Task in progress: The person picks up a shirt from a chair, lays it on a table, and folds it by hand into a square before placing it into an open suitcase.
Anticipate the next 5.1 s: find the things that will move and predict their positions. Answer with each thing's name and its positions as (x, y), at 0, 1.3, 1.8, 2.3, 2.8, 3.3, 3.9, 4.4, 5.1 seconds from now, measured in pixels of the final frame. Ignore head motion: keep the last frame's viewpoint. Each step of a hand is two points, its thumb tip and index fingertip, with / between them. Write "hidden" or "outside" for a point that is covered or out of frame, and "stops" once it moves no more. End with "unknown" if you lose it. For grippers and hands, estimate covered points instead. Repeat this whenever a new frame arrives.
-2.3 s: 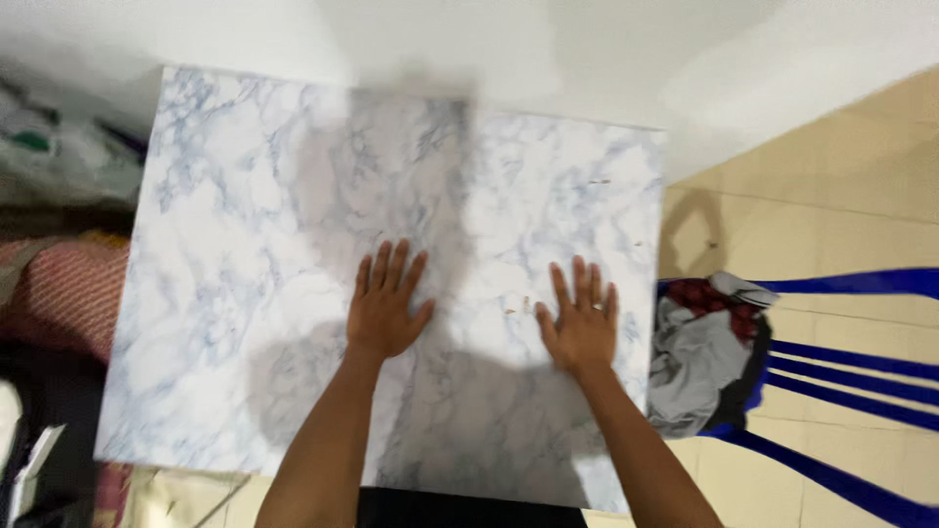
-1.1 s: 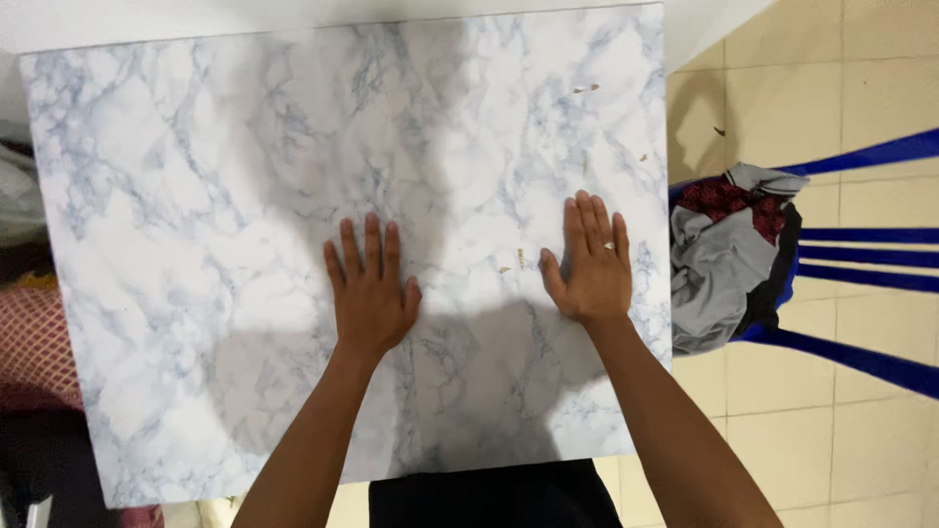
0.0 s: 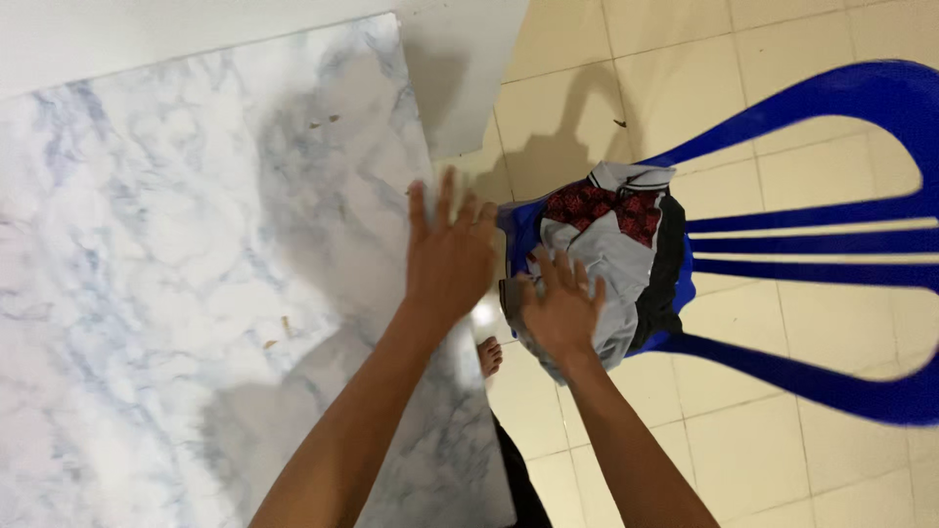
gray polo shirt with red patterned panel: (605, 257) (601, 236) (616, 223) (626, 249) (648, 268) (663, 279) (653, 307) (704, 305) (765, 375)
left hand: (490, 242)/(488, 202) (542, 191)/(544, 204) (641, 242)/(638, 254) (593, 189)/(603, 162) (648, 232)/(663, 199) (654, 232)/(663, 181) (676, 269)/(669, 273) (644, 175)/(662, 168) (811, 114)/(791, 89)
right hand: (524, 279)/(542, 247) (617, 301)/(607, 301) (648, 273)/(651, 265) (700, 292)/(697, 284) (676, 313)/(700, 294) (687, 301)/(671, 301) (668, 357)/(647, 368) (726, 365)/(671, 366) (736, 514)/(723, 422)

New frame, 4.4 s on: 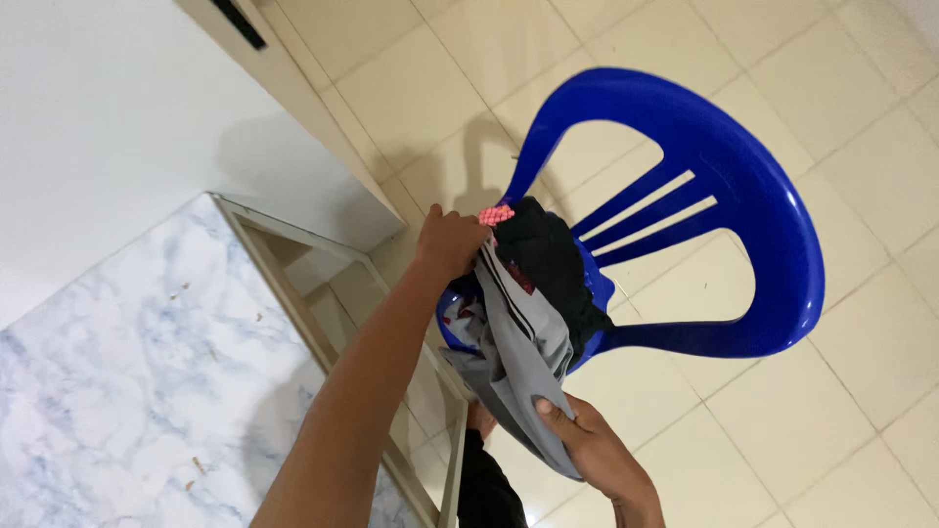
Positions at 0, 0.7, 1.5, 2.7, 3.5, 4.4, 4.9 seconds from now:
gray polo shirt with red patterned panel: (516, 352) (498, 409) (347, 431) (265, 428) (131, 449) (120, 493) outside
left hand: (464, 257)/(477, 245) (456, 220)/(429, 214) (276, 277)/(309, 288) (200, 311)/(221, 294) outside outside outside
right hand: (540, 399)/(529, 408) outside/(530, 454) outside/(285, 520) outside/(253, 478) outside outside outside

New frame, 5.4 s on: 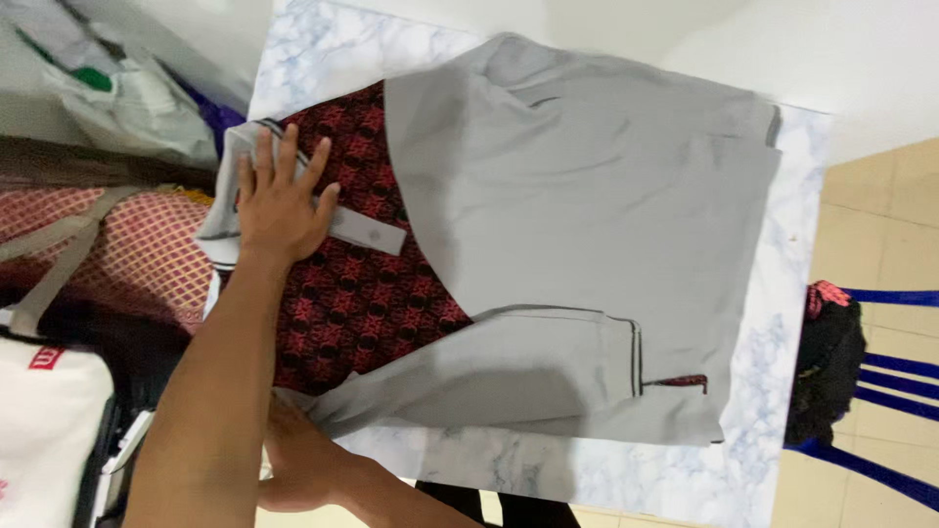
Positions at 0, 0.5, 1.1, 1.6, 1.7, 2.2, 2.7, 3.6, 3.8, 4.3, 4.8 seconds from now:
gray polo shirt with red patterned panel: (506, 249) (541, 292) (541, 292) (541, 292) (541, 292) (529, 320) (547, 347) (556, 362) (544, 369) stops
left hand: (337, 189)/(327, 141) (433, 297)/(418, 251) (432, 360)/(414, 308) (434, 379)/(418, 293) (434, 379)/(421, 291) (455, 442)/(455, 405) (363, 466)/(370, 453) (323, 473)/(301, 504) (405, 397)/(387, 349) (446, 378)/(392, 316) (447, 377)/(429, 328)
right hand: (227, 496)/(228, 400) (537, 373)/(553, 326) (644, 411)/(691, 368) (646, 413)/(698, 372) (641, 411)/(695, 372) (686, 479)/(699, 424) (732, 503)/(747, 486) (682, 513)/(686, 473) (527, 445)/(537, 380) (707, 409)/(738, 365) (532, 434)/(534, 376)

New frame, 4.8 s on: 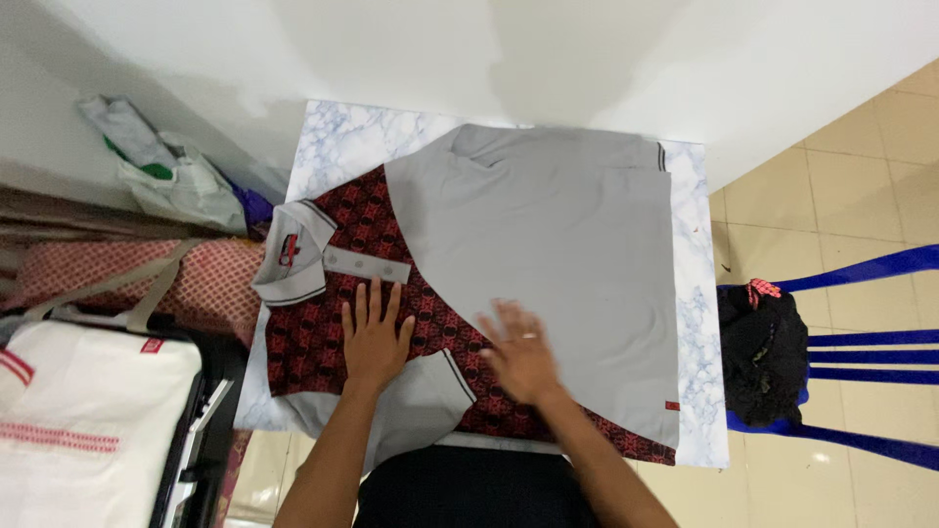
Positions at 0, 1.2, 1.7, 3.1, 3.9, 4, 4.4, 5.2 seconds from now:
gray polo shirt with red patterned panel: (484, 290) (484, 290) (484, 290) (484, 290) (479, 300) (481, 300) (470, 275) (511, 264)
left hand: (411, 318)/(397, 283) (399, 338)/(383, 300) (402, 346)/(389, 305) (409, 383)/(412, 338) (317, 366)/(306, 360) (301, 350)/(290, 344) (225, 166)/(206, 159) (353, 212)/(331, 166)
right hand: (478, 353)/(478, 314) (485, 377)/(501, 341) (571, 386)/(603, 357) (605, 388)/(638, 364) (661, 431)/(672, 431) (663, 429)/(675, 423) (670, 361)/(676, 351) (681, 339)/(697, 333)

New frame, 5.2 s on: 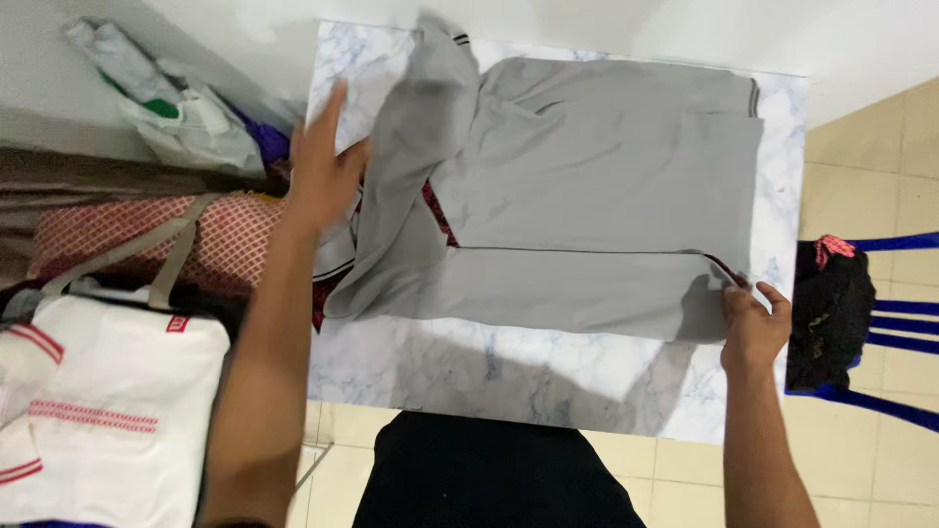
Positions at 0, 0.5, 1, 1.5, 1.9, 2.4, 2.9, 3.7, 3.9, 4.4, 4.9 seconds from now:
gray polo shirt with red patterned panel: (543, 205) (527, 207) (529, 246) (528, 257) (522, 257) (530, 253) (526, 235) (525, 219) (543, 270) stops
left hand: (361, 145)/(331, 88) (327, 317)/(312, 304) (313, 345)/(297, 330) (326, 332)/(303, 316) (311, 325)/(300, 315) (322, 317)/(308, 304) (298, 312)/(291, 298) (329, 315)/(322, 292) (380, 311)/(371, 273) (423, 343)/(402, 289) (472, 364)/(453, 320)
right hand: (731, 290)/(749, 283) (726, 334)/(745, 341) (752, 383)/(764, 387) (729, 344)/(743, 317) (736, 328)/(761, 323) (453, 196)/(449, 185) (447, 78)/(466, 51) (405, 77)/(400, 47) (404, 257)/(410, 221) (667, 352)/(701, 319) (601, 372)/(618, 332)

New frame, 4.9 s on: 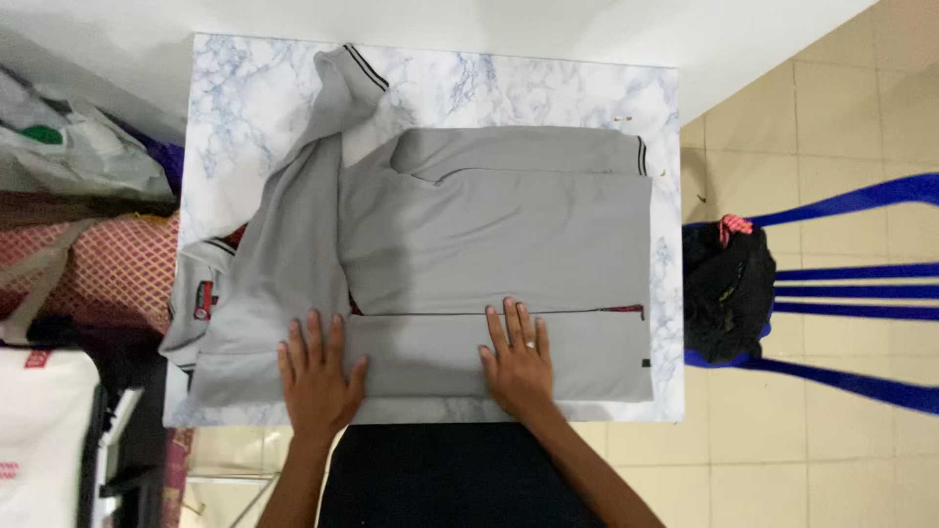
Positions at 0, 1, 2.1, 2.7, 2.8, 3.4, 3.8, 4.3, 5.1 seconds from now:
gray polo shirt with red patterned panel: (425, 267) (425, 267) (333, 225) (318, 242) (340, 255) (414, 298) (415, 302) (419, 300) (411, 290)
left hand: (364, 357)/(340, 316) (367, 360)/(338, 317) (283, 306)/(266, 275) (284, 312)/(264, 282) (297, 319)/(274, 288) (258, 392)/(237, 360) (240, 404)/(204, 348) (249, 333)/(250, 307) (236, 312)/(240, 302)
right hand: (493, 347)/(504, 306) (508, 314)/(516, 273) (276, 46)/(268, 35) (178, 269)/(200, 255) (184, 331)/(206, 316) (245, 457)/(255, 433) (323, 353)/(334, 343) (305, 326)/(326, 321) (421, 350)/(424, 347)

